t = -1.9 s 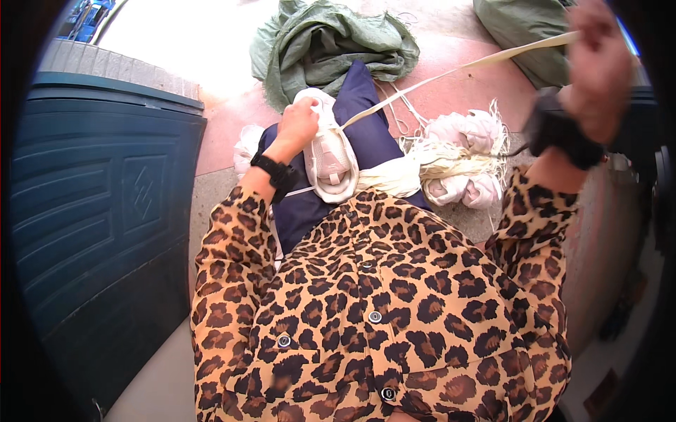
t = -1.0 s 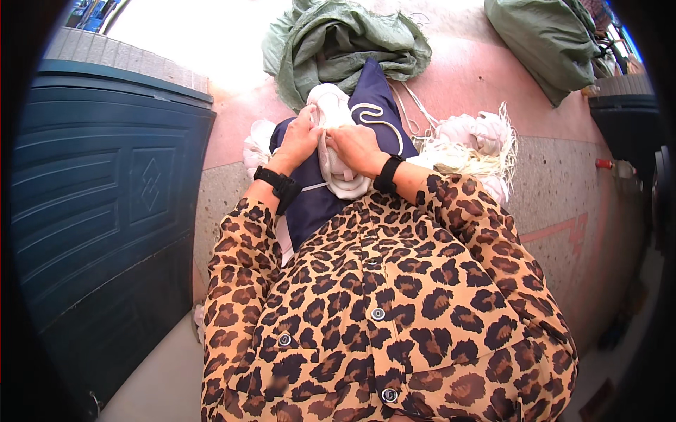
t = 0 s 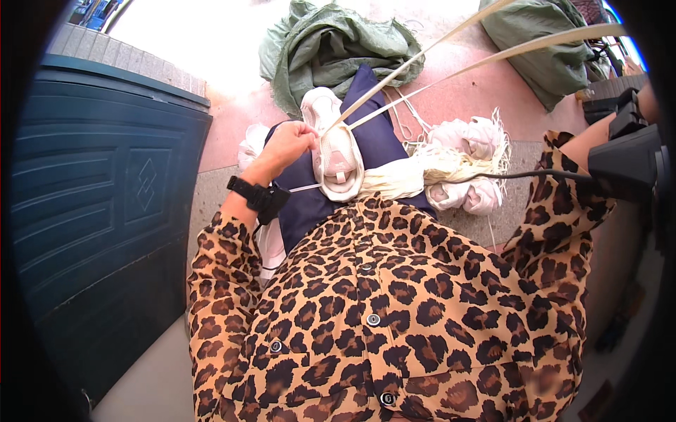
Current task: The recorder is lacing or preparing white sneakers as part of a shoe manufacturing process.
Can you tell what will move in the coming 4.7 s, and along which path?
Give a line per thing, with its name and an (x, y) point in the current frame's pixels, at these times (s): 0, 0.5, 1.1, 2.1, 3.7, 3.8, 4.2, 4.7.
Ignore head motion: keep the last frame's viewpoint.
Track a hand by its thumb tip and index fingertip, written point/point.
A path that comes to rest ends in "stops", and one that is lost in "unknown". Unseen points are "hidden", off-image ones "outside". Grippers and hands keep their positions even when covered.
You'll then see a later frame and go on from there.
flat cream shoelace: (375, 93) (354, 116) (333, 133) (332, 135) hidden hidden (360, 128) (352, 132)
left hand: (314, 138)/(317, 135) (150, 122)/(157, 123) (304, 145)/(308, 145) (312, 147)/(312, 148) (341, 123)/(339, 109) (322, 124)/(323, 111) (309, 136)/(311, 115) (304, 138)/(305, 131)

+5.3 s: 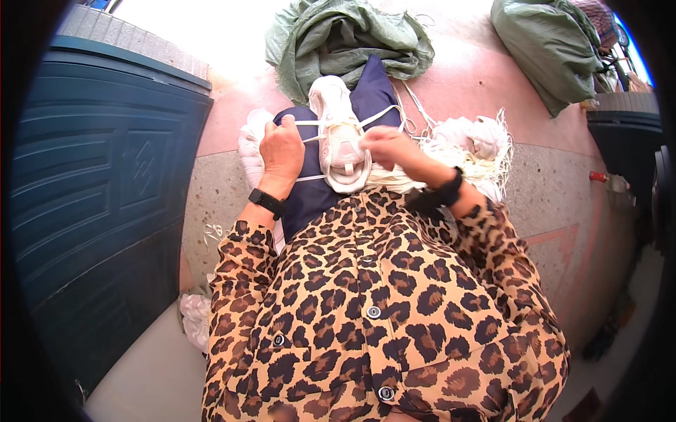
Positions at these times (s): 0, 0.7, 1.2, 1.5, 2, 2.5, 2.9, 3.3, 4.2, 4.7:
flat cream shoelace: (340, 123) (403, 121) (327, 128) (323, 139) (346, 129) (344, 126) (341, 126) (335, 117) (337, 127) (331, 124)
left hand: (292, 128)/(290, 126) (334, 129)/(335, 132) (148, 91)/(154, 100) (193, 125)/(202, 122) (340, 139)/(334, 140) (335, 139)/(334, 142) (341, 137)/(335, 129) (273, 42)/(286, 46) (327, 145)/(325, 137) (329, 140)/(324, 136)
right hand: (361, 140)/(365, 144) (620, 136)/(616, 138) (418, 95)/(410, 93) (366, 121)/(367, 123) (366, 140)/(373, 144) (365, 131)/(363, 122) (347, 128)/(347, 116) (370, 108)/(366, 112) (351, 133)/(345, 121) (343, 133)/(334, 117)

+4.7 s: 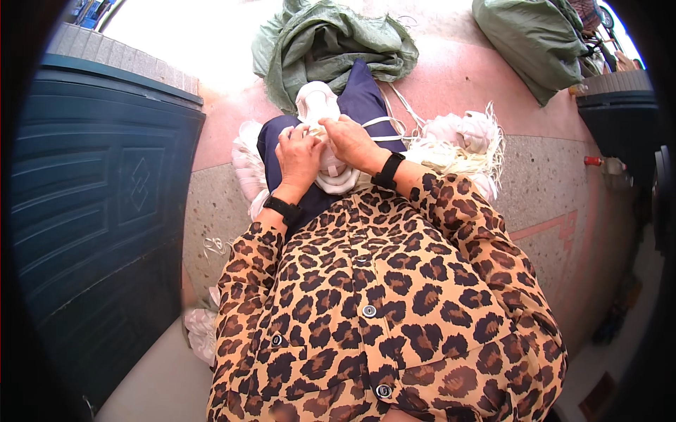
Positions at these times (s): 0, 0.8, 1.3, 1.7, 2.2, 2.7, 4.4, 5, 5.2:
flat cream shoelace: (320, 129) (332, 135) (327, 137) (325, 136) (322, 134) (323, 141) (329, 134) (339, 132) (337, 136)
left hand: (318, 144)/(314, 142) (212, 156)/(207, 147) (302, 157)/(298, 147) (301, 153)/(299, 149) (309, 148)/(304, 159) (176, 140)/(179, 138) (318, 160)/(311, 155) (302, 137)/(305, 117) (303, 136)/(302, 112)
right hand: (332, 137)/(322, 122) (511, 51)/(498, 39) (347, 141)/(346, 137) (343, 137)/(338, 134) (335, 133)/(329, 128) (361, 133)/(358, 135) (355, 139)/(355, 138) (406, 70)/(397, 70) (413, 64)/(404, 70)

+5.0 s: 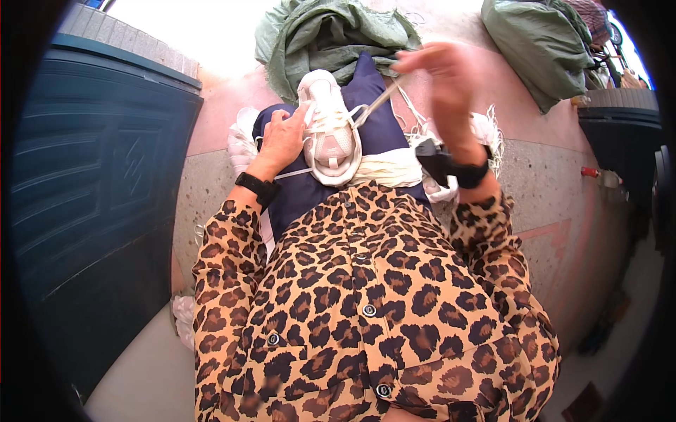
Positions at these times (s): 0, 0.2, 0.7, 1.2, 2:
flat cream shoelace: (341, 123) (338, 127) (324, 126) (321, 129) (345, 111)
left hand: (301, 127)/(305, 106) (303, 126)/(303, 101) (297, 121)/(289, 106) (294, 120)/(294, 110) (283, 113)/(294, 119)
right hand: (417, 64)/(409, 63) (425, 58)/(415, 63) (320, 142)/(314, 148) (347, 154)/(349, 160) (465, 7)/(453, 13)

